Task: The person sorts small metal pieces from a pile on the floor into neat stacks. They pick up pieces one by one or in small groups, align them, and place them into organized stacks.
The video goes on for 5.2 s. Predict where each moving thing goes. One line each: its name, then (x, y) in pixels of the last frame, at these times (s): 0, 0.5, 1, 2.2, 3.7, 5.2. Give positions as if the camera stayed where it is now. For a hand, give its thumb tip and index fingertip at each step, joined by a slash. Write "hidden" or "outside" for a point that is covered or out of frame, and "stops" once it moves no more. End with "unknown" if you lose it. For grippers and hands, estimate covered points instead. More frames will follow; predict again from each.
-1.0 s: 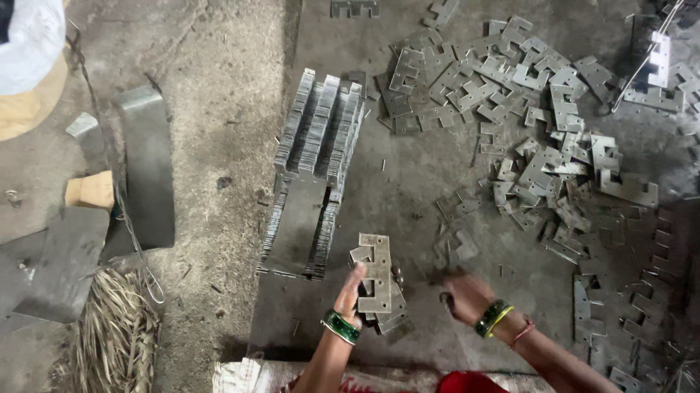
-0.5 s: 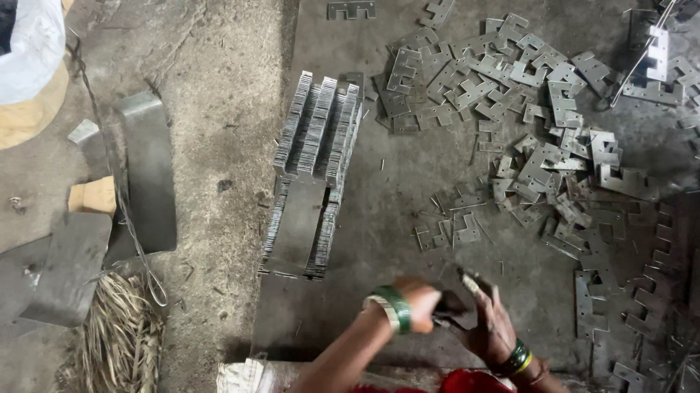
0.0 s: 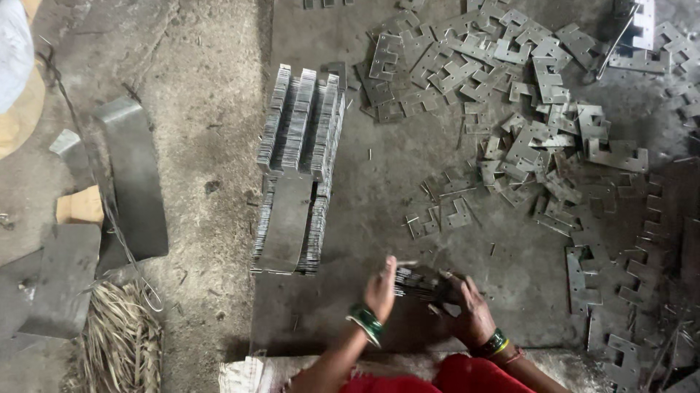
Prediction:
bunch of notched metal hinge plates: (424, 286) (448, 291) (456, 288) hidden hidden hidden
bunch of notched metal hinge plates: hidden hidden hidden hidden (463, 231) (427, 245)
notched metal hinge plate: (579, 278) (579, 278) (579, 278) (594, 264) hidden hidden
left hand: (392, 263)/(400, 262) (430, 282)/(430, 264) (433, 295)/(440, 282) (403, 221)/(396, 199) (456, 220)/(450, 210) (433, 243)/(428, 232)
right hand: (434, 307)/(445, 274) (455, 306)/(477, 273) (462, 313)/(485, 276) (572, 287)/(593, 279) (581, 253)/(598, 231) (529, 237)/(523, 224)

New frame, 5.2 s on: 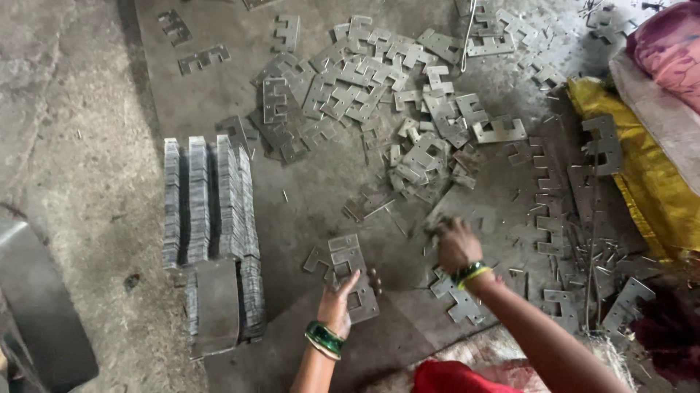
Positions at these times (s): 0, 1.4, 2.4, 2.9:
bunch of notched metal hinge plates: (353, 278) (336, 286) (299, 309) (321, 300)
left hand: (357, 276)/(352, 265) (325, 276)/(342, 272) (259, 302)/(290, 284) (282, 281)/(325, 274)
right hand: (443, 239)/(435, 228) (401, 266)/(397, 247) (339, 264)/(337, 251) (409, 299)/(413, 288)

